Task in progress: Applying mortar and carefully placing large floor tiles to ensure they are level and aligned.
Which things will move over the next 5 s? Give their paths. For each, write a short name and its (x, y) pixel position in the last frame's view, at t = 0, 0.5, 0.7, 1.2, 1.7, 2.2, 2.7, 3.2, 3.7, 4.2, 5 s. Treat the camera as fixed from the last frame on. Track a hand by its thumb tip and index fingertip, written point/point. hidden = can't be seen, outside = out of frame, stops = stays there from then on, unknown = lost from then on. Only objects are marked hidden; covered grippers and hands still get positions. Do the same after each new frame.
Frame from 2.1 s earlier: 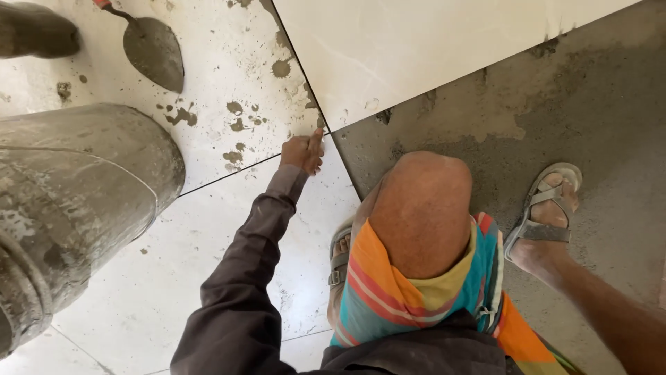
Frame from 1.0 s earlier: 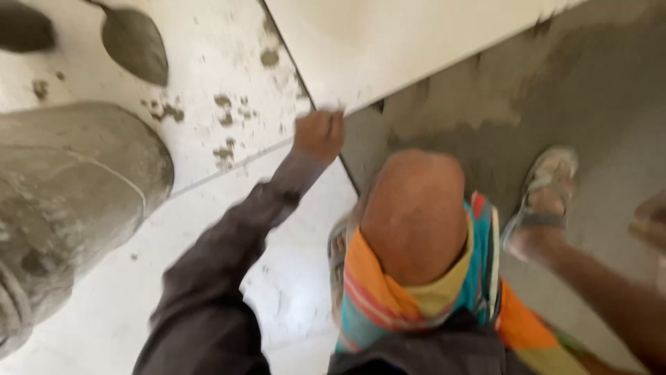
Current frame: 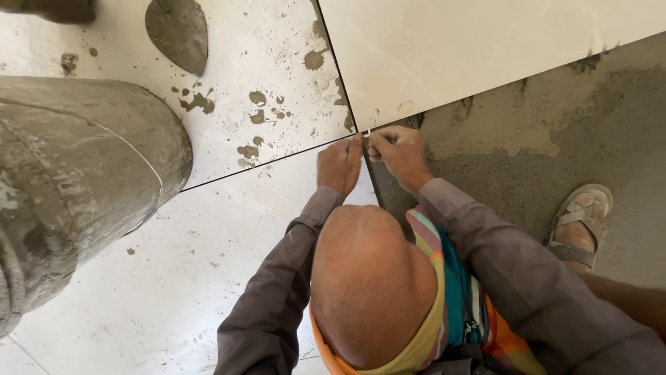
left hand: (359, 137)/(355, 154) (356, 138)/(357, 126) (358, 136)/(358, 129) (360, 142)/(363, 132) (363, 140)/(366, 140) (363, 135)/(364, 134) (365, 133)/(364, 133) (367, 132)/(365, 134) (364, 134)/(366, 135) (362, 133)/(361, 135) (361, 134)/(356, 135)
right hand: (371, 137)/(369, 143) (370, 130)/(369, 133) (370, 132)/(370, 135) (371, 136)/(372, 140) (377, 137)/(382, 138) (373, 142)/(382, 144) (372, 140)/(376, 140) (373, 140)/(381, 146) (374, 141)/(381, 145) (375, 141)/(379, 142) (396, 136)/(399, 132)

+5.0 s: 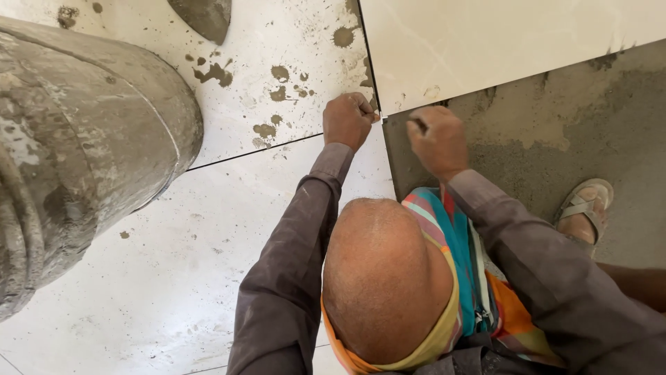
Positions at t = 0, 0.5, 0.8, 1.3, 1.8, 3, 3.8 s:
left hand: (374, 115)/(369, 116) (376, 114)/(372, 115) (375, 113)/(372, 115) (375, 113)/(370, 115) (373, 114)/(370, 117) (371, 128)/(372, 122) (370, 130)/(371, 127)
right hand: (411, 119)/(414, 116) (386, 123)/(388, 113) (385, 122)/(388, 114) (383, 122)/(389, 118) (384, 120)/(388, 119) (382, 121)/(390, 119) (384, 118)/(389, 113)

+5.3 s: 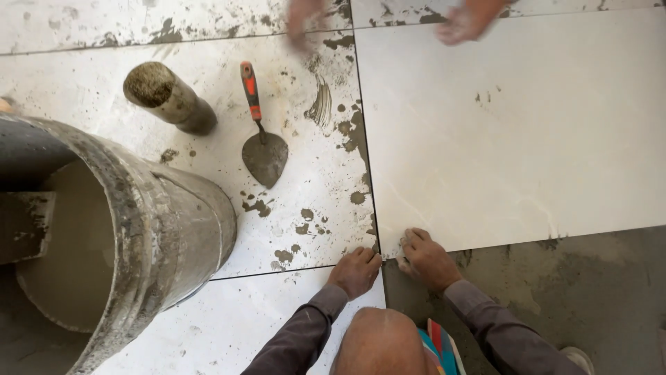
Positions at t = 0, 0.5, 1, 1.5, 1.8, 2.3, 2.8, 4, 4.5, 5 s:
small white cross tile spacer: (383, 258) (384, 271) (379, 279) (380, 276) (376, 268) (379, 257) (382, 263) (380, 258) (377, 260) (379, 254)
left hand: (377, 268)/(378, 261) (378, 278)/(377, 275) (375, 286)/(373, 284) (378, 278)/(374, 277) (373, 269)/(369, 267) (373, 259)/(369, 257) (378, 265)/(375, 265) (376, 258)/(373, 259) (377, 260)/(367, 259) (378, 253)/(370, 254)
right hand: (401, 259)/(404, 240) (436, 164)/(444, 140) (553, 334)/(568, 324) outside/(516, 369) outside/(503, 372) outside outside outside outside outside

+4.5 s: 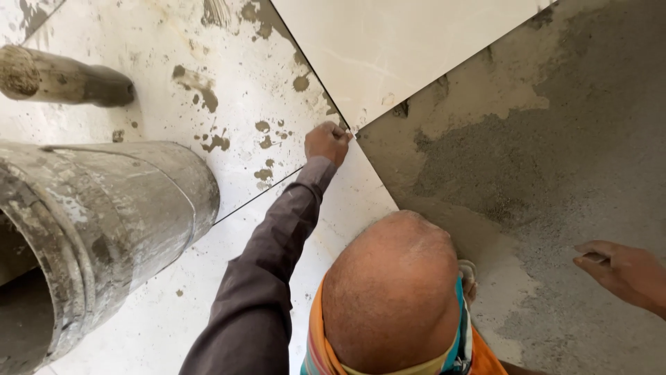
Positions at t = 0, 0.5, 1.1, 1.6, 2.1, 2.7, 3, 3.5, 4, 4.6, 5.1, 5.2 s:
small white cross tile spacer: (352, 133) (349, 126) (349, 125) (349, 122) (346, 116) (347, 114) (349, 117) (351, 111) (347, 119) (342, 130) (344, 120) (345, 118)
left hand: (352, 133)/(342, 138) (347, 126)/(340, 131) (347, 128)/(344, 131) (346, 122)/(341, 125) (344, 123)/(339, 125) (343, 118)/(341, 118) (347, 123)/(346, 125) (370, 138)/(346, 117) (363, 140)/(343, 123) (353, 138)/(342, 134) (348, 126)/(342, 126) (349, 125)/(342, 124)

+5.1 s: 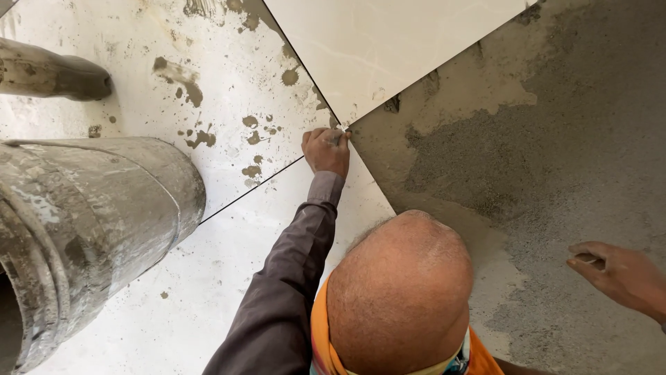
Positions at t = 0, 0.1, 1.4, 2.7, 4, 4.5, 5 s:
left hand: (348, 132)/(342, 133) (349, 131)/(341, 131) (342, 132)/(344, 126) (347, 146)/(341, 127) (347, 147)/(340, 126) (373, 192)/(368, 178) (381, 198)/(377, 191)
right hand: (572, 264)/(580, 254) (572, 265)/(580, 254) (563, 254)/(567, 240) (573, 255)/(579, 242) (565, 252)/(569, 239) (557, 253)/(562, 240) (542, 250)/(545, 236)

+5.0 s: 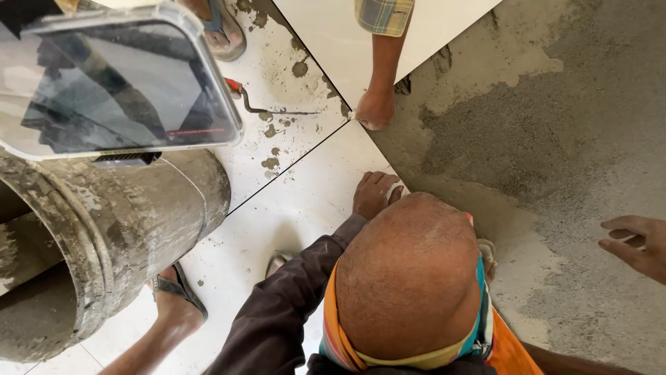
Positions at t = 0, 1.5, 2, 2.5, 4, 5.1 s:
left hand: (399, 187)/(395, 180) (399, 180)/(400, 180) (404, 161)/(410, 165) outside/(601, 324) outside (388, 370)/(371, 351)

